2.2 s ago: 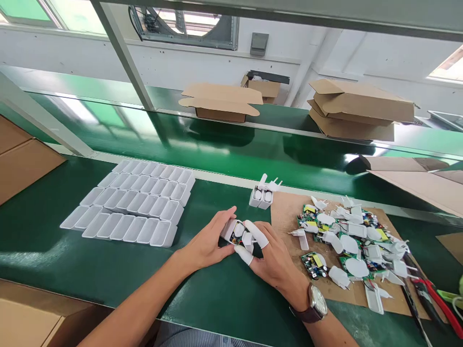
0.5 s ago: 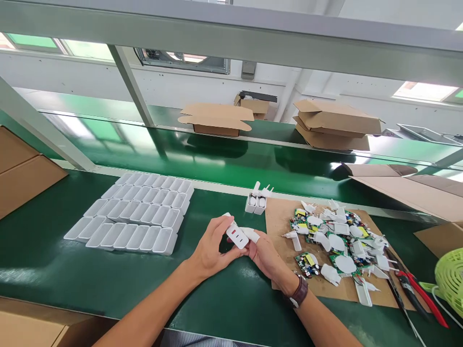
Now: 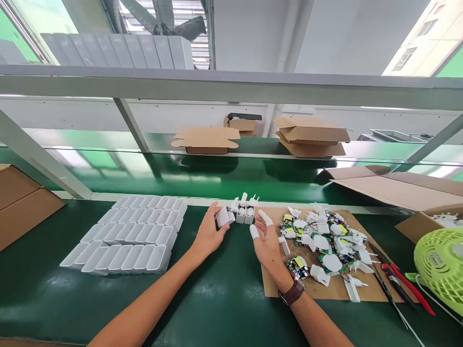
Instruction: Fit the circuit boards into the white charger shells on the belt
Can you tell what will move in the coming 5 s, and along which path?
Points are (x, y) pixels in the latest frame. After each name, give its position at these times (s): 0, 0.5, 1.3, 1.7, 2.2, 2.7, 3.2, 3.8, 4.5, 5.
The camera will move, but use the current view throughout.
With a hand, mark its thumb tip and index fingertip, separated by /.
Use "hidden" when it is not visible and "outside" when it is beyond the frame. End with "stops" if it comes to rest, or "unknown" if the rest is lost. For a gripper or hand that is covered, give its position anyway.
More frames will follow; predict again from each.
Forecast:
white charger with board fitted: (224, 217) (233, 212) stops
white charger shell: (164, 260) (164, 260) (165, 257) (200, 246) (219, 238) (221, 240) (218, 244) (220, 243) (221, 246) (222, 248)
circuit board with plug cap: (297, 267) (297, 267) (299, 268) (253, 256) (235, 245) (235, 247) (238, 234) (236, 241) (231, 245) (231, 244)
left hand: (224, 225)/(220, 204) (226, 219)/(223, 199) (167, 257)/(170, 252) (195, 257)/(203, 254) (221, 251)/(224, 226) (223, 256)/(222, 221) (226, 252)/(220, 222) (222, 251)/(223, 227) (222, 246)/(228, 228) (222, 247)/(229, 230)
right hand: (251, 226)/(256, 211) (262, 219)/(265, 205) (315, 280)/(295, 263) (263, 262)/(251, 243) (241, 252)/(233, 236) (247, 250)/(236, 231) (247, 243)/(246, 223) (244, 249)/(242, 227) (239, 252)/(236, 229) (239, 254)/(236, 229)

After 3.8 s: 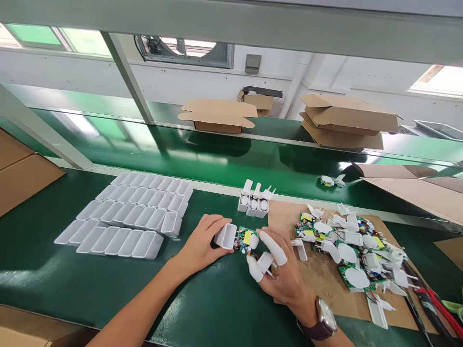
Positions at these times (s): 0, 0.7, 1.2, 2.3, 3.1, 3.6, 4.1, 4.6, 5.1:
white charger shell: (226, 236) (229, 241) (230, 242) (230, 241) (239, 245) stops
left hand: (229, 245)/(232, 221) (229, 241)/(238, 223) (229, 241)/(238, 225) (234, 244)/(238, 225) (237, 253)/(244, 228) (234, 244)/(230, 212) (229, 241)/(232, 221) (231, 243)/(227, 227) (239, 251)/(235, 221)
right hand: (256, 252)/(259, 230) (250, 254)/(250, 231) (249, 255)/(251, 230) (252, 255)/(253, 228) (243, 262)/(247, 231) (246, 253)/(234, 243) (243, 252)/(233, 238) (241, 251)/(233, 238) (244, 237)/(233, 233)

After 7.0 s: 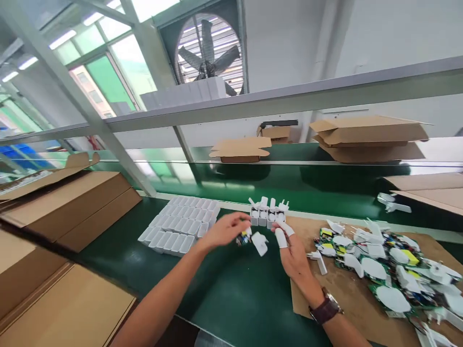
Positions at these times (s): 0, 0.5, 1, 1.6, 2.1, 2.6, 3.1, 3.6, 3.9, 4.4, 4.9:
white charger shell: (203, 230) (208, 232) (243, 237) (247, 241) stops
circuit board with plug cap: (245, 236) (229, 258) (246, 245) (245, 230) stops
left hand: (247, 219)/(249, 216) (209, 239)/(210, 239) (234, 232)/(243, 226) (243, 248)/(247, 222) (243, 248)/(249, 224) (244, 248)/(248, 224) (245, 249)/(249, 226) stops
right hand: (276, 231)/(271, 219) (252, 271)/(241, 251) (268, 257)/(256, 235) (267, 254)/(255, 230) stops

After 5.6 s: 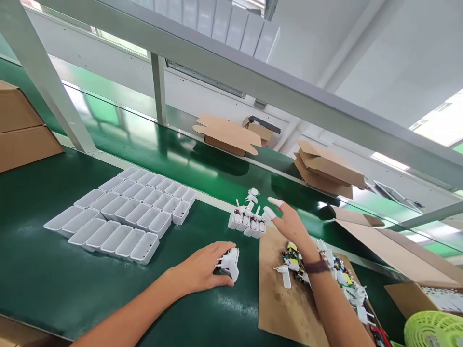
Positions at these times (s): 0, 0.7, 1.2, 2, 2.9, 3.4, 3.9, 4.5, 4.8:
white charger with board fitted: (242, 225) (242, 225) (242, 225) (242, 225) (242, 225) (242, 225) (242, 225) (242, 202) (241, 193)
white charger with board fitted: (250, 227) (250, 227) (250, 227) (250, 227) (250, 227) (250, 227) (250, 227) (249, 205) (249, 197)
white charger with board fitted: (258, 230) (258, 230) (258, 230) (258, 230) (258, 230) (258, 230) (258, 230) (261, 211) (261, 202)
white charger shell: (234, 222) (234, 222) (234, 222) (234, 222) (234, 222) (234, 222) (234, 222) (240, 202) (242, 193)
circuit board with plug cap: (237, 217) (237, 217) (237, 217) (237, 217) (237, 217) (237, 217) (237, 217) (241, 196) (240, 189)
white charger shell: (227, 262) (230, 255) (241, 270) (252, 251) (252, 248) (269, 274) (232, 235) (240, 203) (241, 193)
circuit board with plug cap: (230, 258) (230, 245) (229, 245) hidden hidden hidden (219, 219) (235, 194) (234, 186)
circuit board with plug cap: (253, 194) (299, 215) (300, 256) stops
left hand: (228, 281)/(236, 248) (220, 250)/(227, 228) (224, 242)/(221, 219) (229, 261)/(223, 218) (223, 249)/(222, 219) (234, 265)/(236, 238) (218, 231)/(209, 206) (235, 204)/(231, 186) (238, 193)/(230, 176)
right hand: (266, 210)/(264, 201) (306, 219)/(295, 216) (274, 265)/(267, 248) (232, 262)/(223, 248) (232, 259)/(226, 248) (240, 249)/(224, 251) (260, 243)/(265, 228) unknown

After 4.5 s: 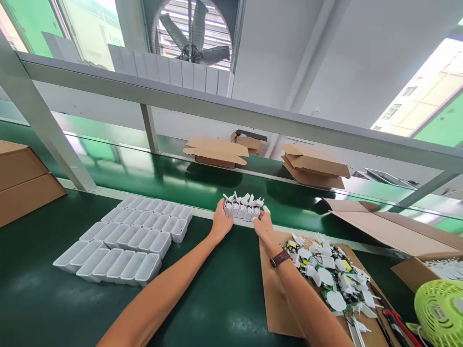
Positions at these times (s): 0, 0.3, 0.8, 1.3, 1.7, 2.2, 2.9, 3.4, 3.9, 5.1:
white charger with board fitted: (235, 210) (232, 202) (136, 182) stops
white charger with board fitted: (242, 212) (239, 204) (143, 184) stops
white charger with board fitted: (254, 215) (250, 206) (155, 186) stops
white charger shell: (232, 210) (230, 202) (134, 183) stops
white charger shell: (227, 209) (226, 201) (128, 181) stops
circuit board with plug cap: (289, 247) (289, 247) (265, 264) (236, 285) (235, 262) (237, 253) (242, 232) (209, 253) hidden (247, 238)
white charger shell: (179, 230) (179, 230) (185, 217) (217, 242) (217, 248) (219, 252) (221, 259) (224, 264) (219, 252) (223, 259)
left hand: (230, 214)/(224, 197) (231, 203)/(221, 188) (190, 227)/(187, 223) (214, 250)/(214, 251) (219, 254)/(221, 235) (226, 268)/(225, 233) (223, 276)/(224, 241) (233, 285)/(230, 253) (223, 266)/(222, 232) (219, 266)/(229, 238)

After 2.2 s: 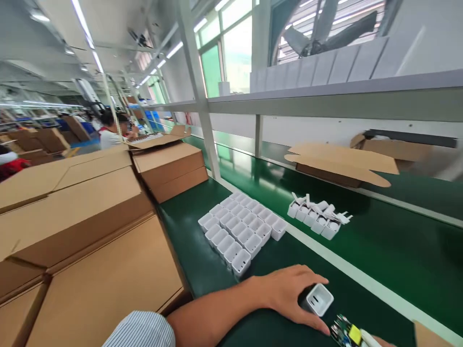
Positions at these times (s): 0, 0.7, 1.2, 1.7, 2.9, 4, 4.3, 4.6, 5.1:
white charger shell: (318, 300) (318, 309) (322, 319) (318, 299) (322, 313) (335, 329) (344, 332) (334, 324) (328, 317)
left hand: (332, 336)/(333, 279) (319, 336)/(329, 289) outside/(337, 314) (323, 324)/(329, 276) (315, 317)/(343, 293) (335, 342)/(332, 276) outside/(326, 267) (320, 306)/(327, 283) (321, 307)/(323, 298)

